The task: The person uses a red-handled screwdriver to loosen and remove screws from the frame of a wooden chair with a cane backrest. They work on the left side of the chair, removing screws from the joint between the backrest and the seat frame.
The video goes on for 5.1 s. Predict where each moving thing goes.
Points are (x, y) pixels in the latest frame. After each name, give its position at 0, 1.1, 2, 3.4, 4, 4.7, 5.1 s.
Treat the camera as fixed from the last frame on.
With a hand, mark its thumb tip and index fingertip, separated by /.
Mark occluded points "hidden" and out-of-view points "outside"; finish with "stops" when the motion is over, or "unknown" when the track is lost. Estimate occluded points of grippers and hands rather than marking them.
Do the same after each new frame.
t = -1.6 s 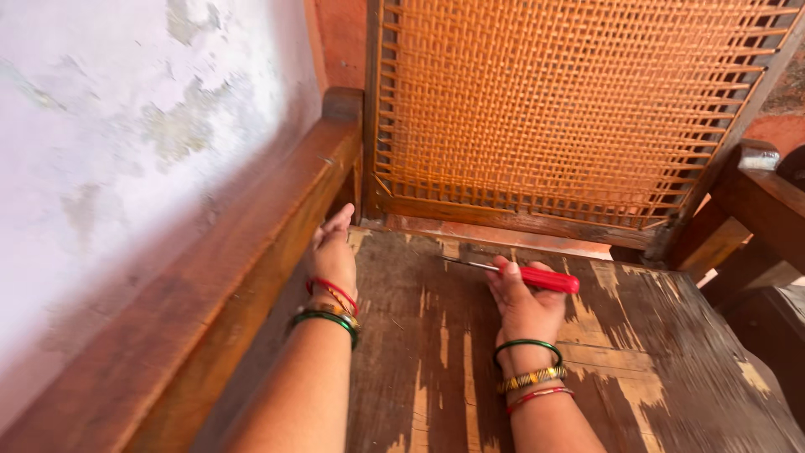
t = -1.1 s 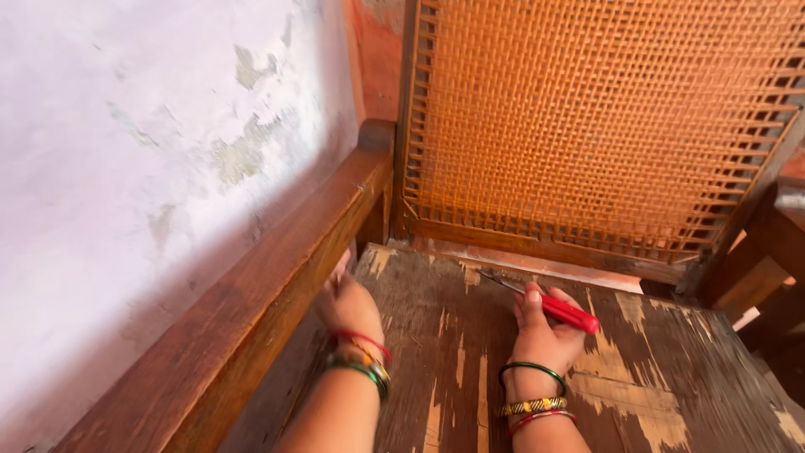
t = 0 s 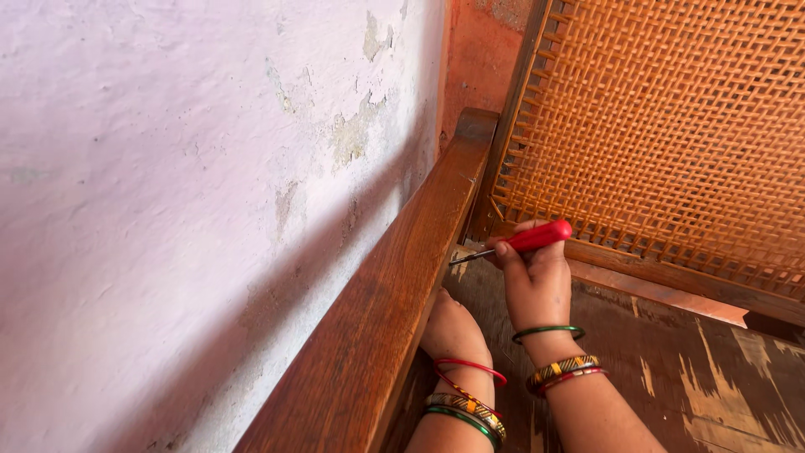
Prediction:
red-handled screwdriver: (522, 242) (504, 221) (489, 216) (499, 223) (496, 214) (481, 228) (488, 226)
left hand: (439, 295)/(435, 291) (436, 286)/(449, 279) (447, 290)/(454, 297) (441, 281)/(431, 265) (450, 282)/(443, 250) (462, 281)/(460, 239) (443, 258)/(443, 250)
right hand: (502, 245)/(519, 229) (484, 230)/(496, 213) (469, 236)/(476, 221) (466, 245)/(479, 235) (460, 241)/(478, 229) (458, 250)/(470, 238) (456, 248)/(471, 241)

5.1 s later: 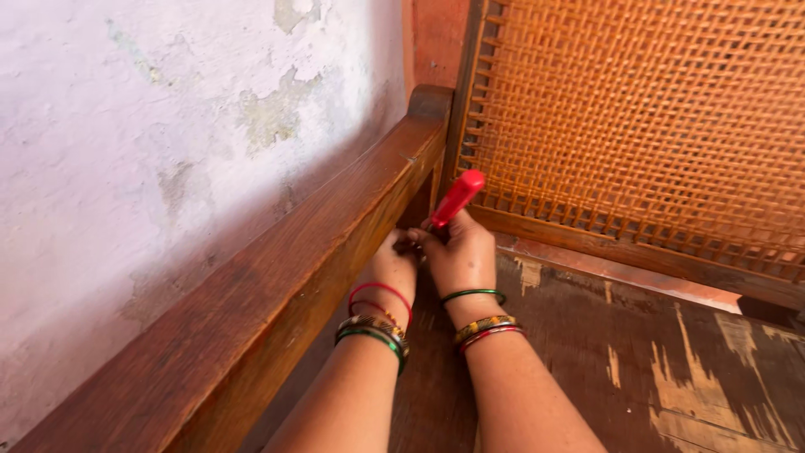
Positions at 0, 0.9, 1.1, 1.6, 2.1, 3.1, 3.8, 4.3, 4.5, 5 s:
red-handled screwdriver: (449, 209) (464, 206) (445, 197) (428, 198) (508, 191) (482, 195) stops
left hand: (411, 245)/(412, 237) (419, 252)/(423, 246) (418, 255)/(424, 245) (417, 254)/(426, 241) (415, 255)/(429, 237) (420, 248)/(428, 224) (427, 245)/(439, 215) (430, 232)/(434, 217) (421, 226)/(426, 202) (457, 227)/(456, 221)
right hand: (417, 234)/(432, 225) (427, 219)/(447, 202) (424, 221)/(434, 188) (435, 213)/(432, 190) (481, 199)/(490, 182) (462, 208)/(472, 191) (463, 210)/(479, 187) (461, 209)/(475, 193) (465, 207)/(477, 187) (459, 210)/(475, 186)

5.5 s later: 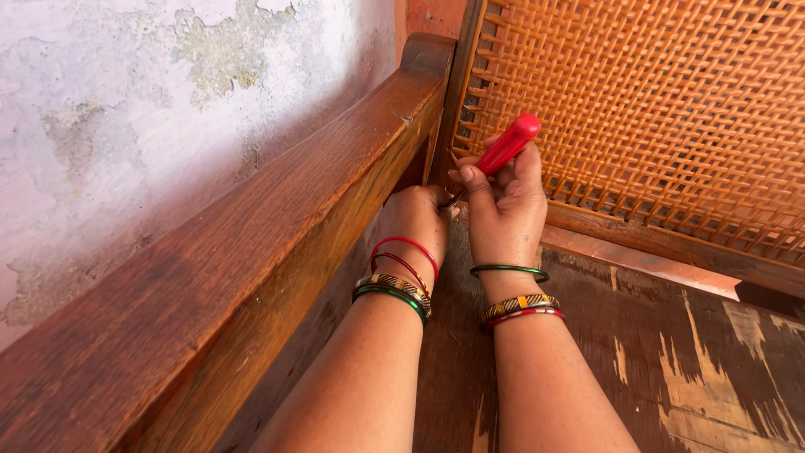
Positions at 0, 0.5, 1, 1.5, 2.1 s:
left hand: (455, 204)/(452, 201) (446, 206)/(446, 200) (451, 210)/(446, 203) (420, 197)/(432, 184) (424, 199)/(437, 190)
right hand: (468, 167)/(493, 138) (467, 168)/(480, 130) (464, 165)/(478, 140) (460, 167)/(477, 146) (455, 172)/(473, 148)

